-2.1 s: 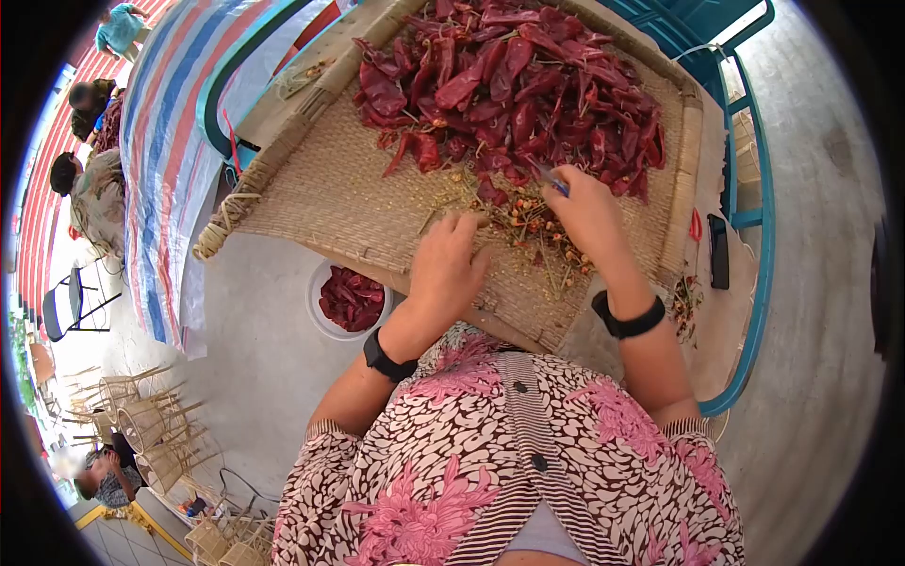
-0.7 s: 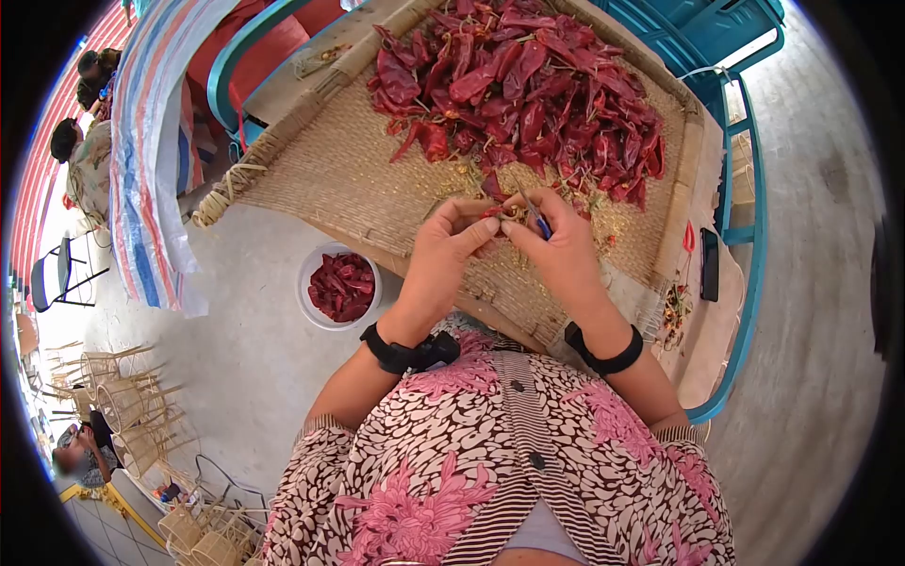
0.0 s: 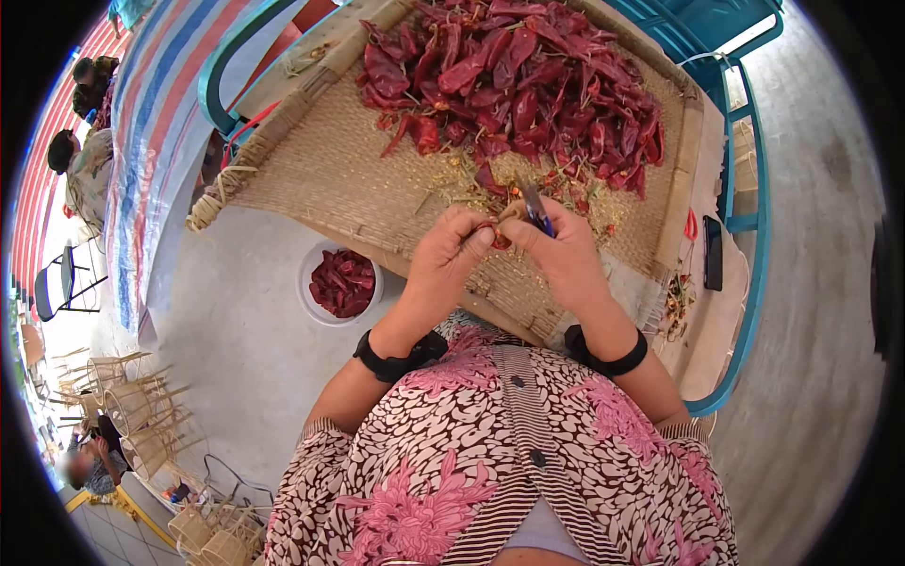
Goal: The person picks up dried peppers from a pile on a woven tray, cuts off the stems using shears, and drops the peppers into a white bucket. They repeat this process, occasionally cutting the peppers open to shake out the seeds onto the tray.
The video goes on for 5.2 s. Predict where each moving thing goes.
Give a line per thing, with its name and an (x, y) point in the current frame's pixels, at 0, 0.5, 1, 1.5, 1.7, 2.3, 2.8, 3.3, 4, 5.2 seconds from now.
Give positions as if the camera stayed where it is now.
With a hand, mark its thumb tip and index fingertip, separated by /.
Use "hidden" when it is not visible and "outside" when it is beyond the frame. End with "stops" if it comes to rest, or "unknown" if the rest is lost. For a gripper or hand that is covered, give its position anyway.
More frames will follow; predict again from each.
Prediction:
small blue-handled shears: (536, 211) (539, 192) (552, 158) (518, 140) (539, 144) (527, 185) (467, 240) (509, 203) (543, 177) (548, 158)
dried red pepper: (496, 233) (502, 234) (347, 287) hidden hidden hidden hidden hidden hidden hidden
dried red pepper: hidden hidden hidden (492, 153) (500, 154) (467, 209) (467, 260) (482, 257) (349, 281) hidden
left hand: (492, 233)/(495, 229) (487, 226)/(505, 227) (341, 281)/(350, 273) (317, 271)/(309, 261) (326, 262)/(315, 245) (465, 205)/(469, 178) (475, 238)/(478, 233) (485, 255)/(490, 245) (350, 281)/(346, 259) (324, 278)/(312, 262)
right hand: (510, 224)/(513, 216) (521, 208)/(519, 208) (535, 174)/(544, 162) (509, 151)/(519, 151) (518, 158)/(527, 168) (494, 205)/(493, 199) (482, 224)/(480, 213) (504, 217)/(505, 230) (532, 184)/(545, 185) (532, 182)/(535, 180)

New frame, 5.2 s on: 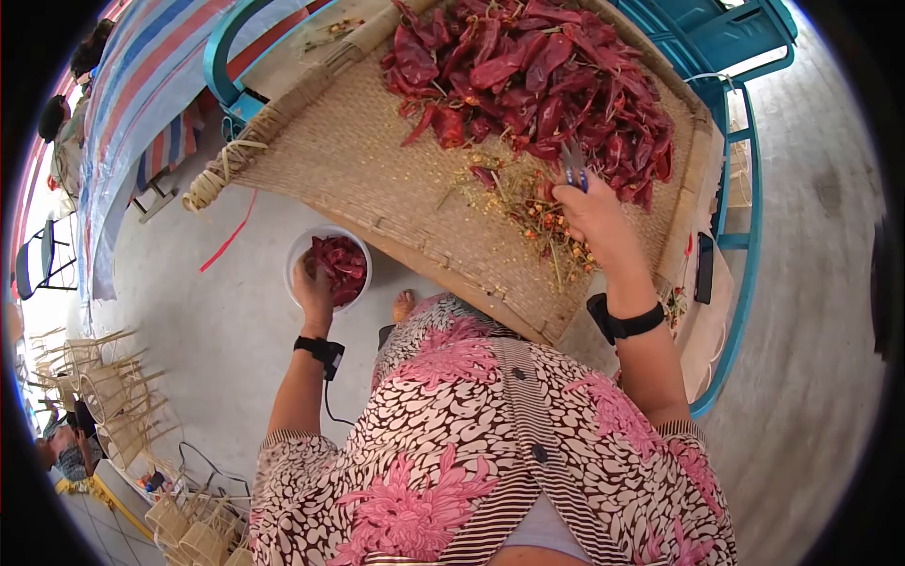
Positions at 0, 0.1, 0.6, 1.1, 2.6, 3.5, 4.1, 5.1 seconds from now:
small blue-handled shears: (574, 168) (552, 166) (482, 176) (528, 147) (573, 162) (553, 183) (575, 161) (549, 246)
small dark red pepper: (484, 174) (484, 174) (484, 174) (510, 174) hidden hidden hidden hidden
dried red pepper: hidden hidden hidden hidden (550, 148) (510, 203) hidden hidden
dried red pepper: hidden hidden hidden hidden hidden hidden (552, 152) (528, 211)
left hand: (320, 267)/(308, 250) (327, 264)/(316, 246) (389, 271)/(394, 250) (477, 182)/(483, 167) (283, 251)/(269, 240) (497, 177)/(528, 179) (303, 255)/(294, 232) (534, 222)/(535, 209)
right hand: (557, 190)/(559, 188) (541, 182)/(547, 172) (495, 190)/(497, 175) (524, 162)/(532, 176) (559, 166)/(564, 171) (546, 195)/(526, 208) (567, 168)/(574, 166) (532, 248)/(541, 242)

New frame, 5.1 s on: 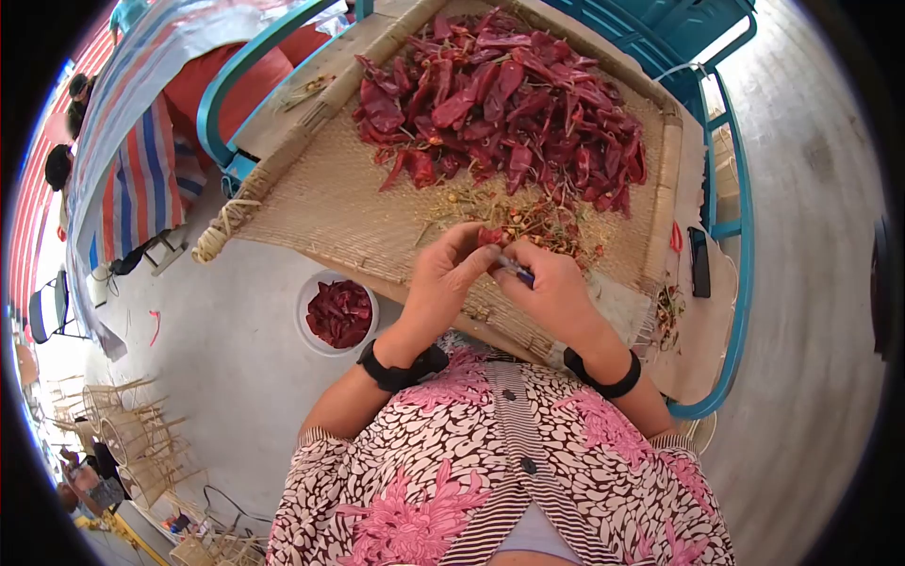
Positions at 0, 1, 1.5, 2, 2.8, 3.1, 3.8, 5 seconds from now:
small blue-handled shears: (515, 267) (541, 224) (611, 222) (557, 159) (511, 220) (526, 211) (521, 244) (525, 265)
dried red pepper: (489, 238) (502, 273) (435, 246) (448, 241) (465, 231) (460, 239) (474, 251) hidden
dried red pepper: hidden hidden hidden (536, 164) (486, 218) (483, 236) (491, 275) (489, 242)
left hand: (494, 247)/(497, 234) (510, 271)/(517, 272) (443, 241)/(449, 233) (460, 228)/(460, 240) (487, 226)/(487, 206) (491, 243)/(487, 216) (496, 254)/(496, 255) (498, 250)/(481, 249)
right hand: (498, 271)/(508, 265) (527, 244)/(525, 254) (595, 221)/(594, 224) (543, 167)/(548, 165) (493, 237)/(489, 235) (501, 233)/(499, 221) (499, 240)/(503, 233) (519, 258)/(515, 246)

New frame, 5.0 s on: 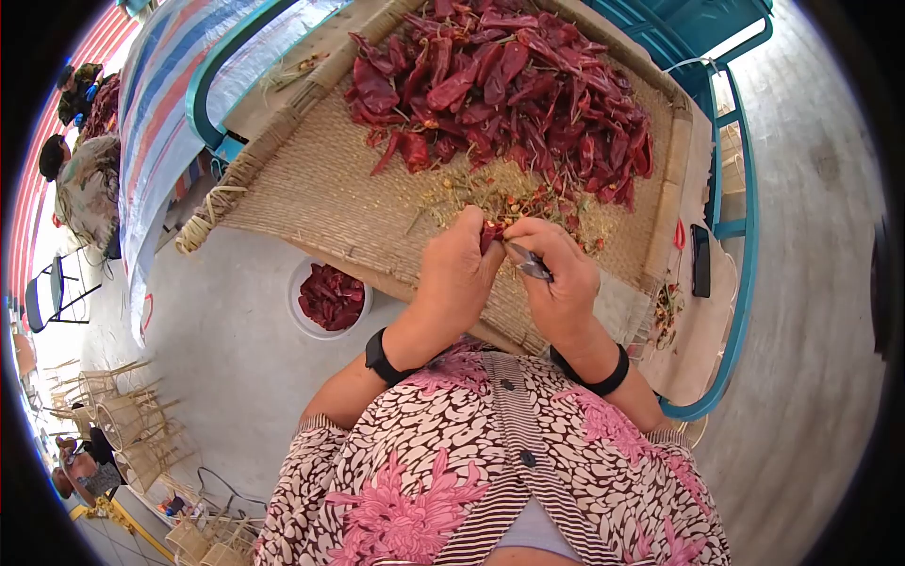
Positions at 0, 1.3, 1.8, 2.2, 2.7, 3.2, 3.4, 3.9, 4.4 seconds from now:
small blue-handled shears: (527, 262) (551, 167) (571, 170) (522, 237) (542, 258) (509, 267) (506, 271) (505, 272) (514, 268)
broad dried red pepper: hidden (536, 151) (538, 158) (484, 241) (457, 255) (446, 257) (446, 261) (456, 266) (478, 255)
left hand: (499, 243)/(482, 242) (313, 300)/(300, 299) (252, 286)/(241, 272) (472, 269)/(479, 221) (474, 274)/(470, 243) (454, 269)/(448, 246) (454, 268)/(446, 247) (472, 271)/(458, 251) (489, 270)/(469, 249)
right hand: (521, 253)/(518, 241) (542, 172)/(559, 164) (558, 177)/(569, 172) (517, 249)/(525, 236) (538, 277)/(544, 238) (516, 290)/(515, 251) (514, 289)/(512, 255) (506, 293)/(511, 258) (521, 285)/(516, 256)

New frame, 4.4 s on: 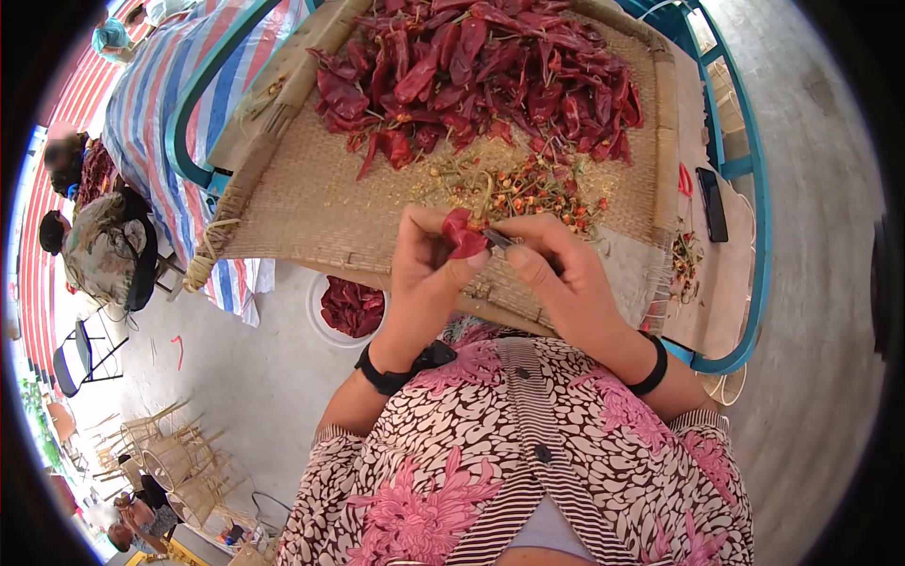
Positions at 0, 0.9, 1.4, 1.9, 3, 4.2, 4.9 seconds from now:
small blue-handled shears: (502, 241) (502, 216) (562, 212) (530, 208) (514, 215) (491, 237) (492, 235)
broad dried red pepper: (462, 235) (463, 216) (350, 269) (287, 302) hidden hidden hidden
slender dried red pepper: (368, 156) (368, 156) (368, 156) (368, 156) (365, 147) (425, 229) (449, 227)
left hand: (476, 248)/(453, 230) (467, 223)/(465, 203) (446, 228)/(452, 212) (295, 300)/(285, 289) (361, 153)/(350, 149) (434, 239)/(434, 215) (455, 236)/(464, 229)
right hand: (511, 257)/(503, 229) (516, 215)/(502, 219) (559, 209)/(533, 201) (527, 215)/(534, 192) (507, 229)/(512, 192) (490, 253)/(488, 217) (496, 242)/(488, 211)

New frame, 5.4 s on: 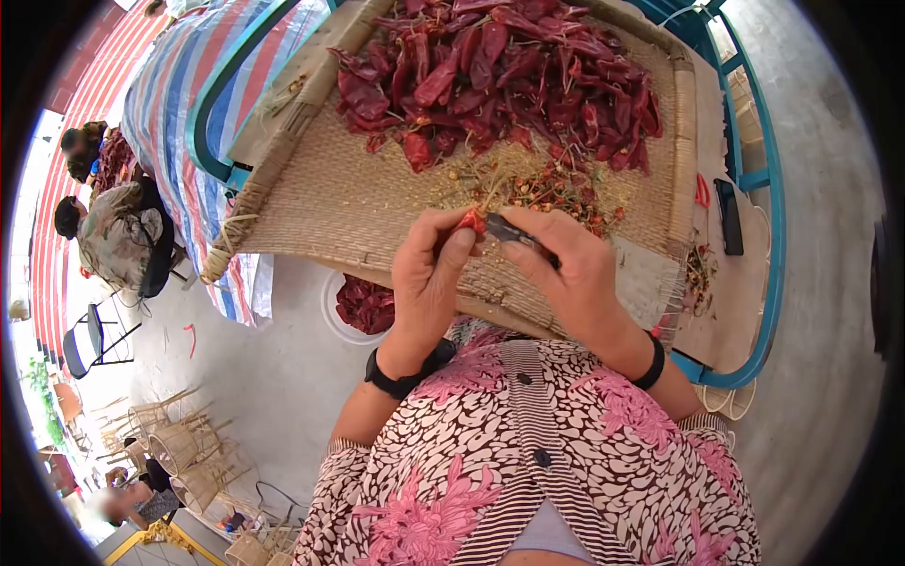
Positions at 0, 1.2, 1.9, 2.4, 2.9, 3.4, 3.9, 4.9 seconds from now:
small blue-handled shears: (515, 235) (517, 240) (534, 231) (535, 230) (549, 236) (557, 237) (558, 239) (556, 228)
slender dried red pepper: (468, 224) (487, 233) (497, 224) (437, 259) hidden hidden hidden hidden
plump dried red pepper: (417, 150) (417, 150) (417, 150) (417, 150) (417, 150) (417, 150) (390, 193) (331, 304)
left hand: (467, 230)/(473, 209) (475, 234)/(489, 228) (494, 231)/(499, 233) (426, 263)/(433, 246) (327, 308)/(319, 300) (398, 210)/(412, 178) (394, 168)/(404, 153) (336, 317)/(322, 296)
right hand: (510, 249)/(514, 206) (530, 251)/(509, 236) (529, 240)/(536, 227) (543, 216)/(538, 227) (550, 233)/(526, 233) (558, 235)/(538, 227) (556, 240)/(537, 235) (556, 232)/(546, 231)

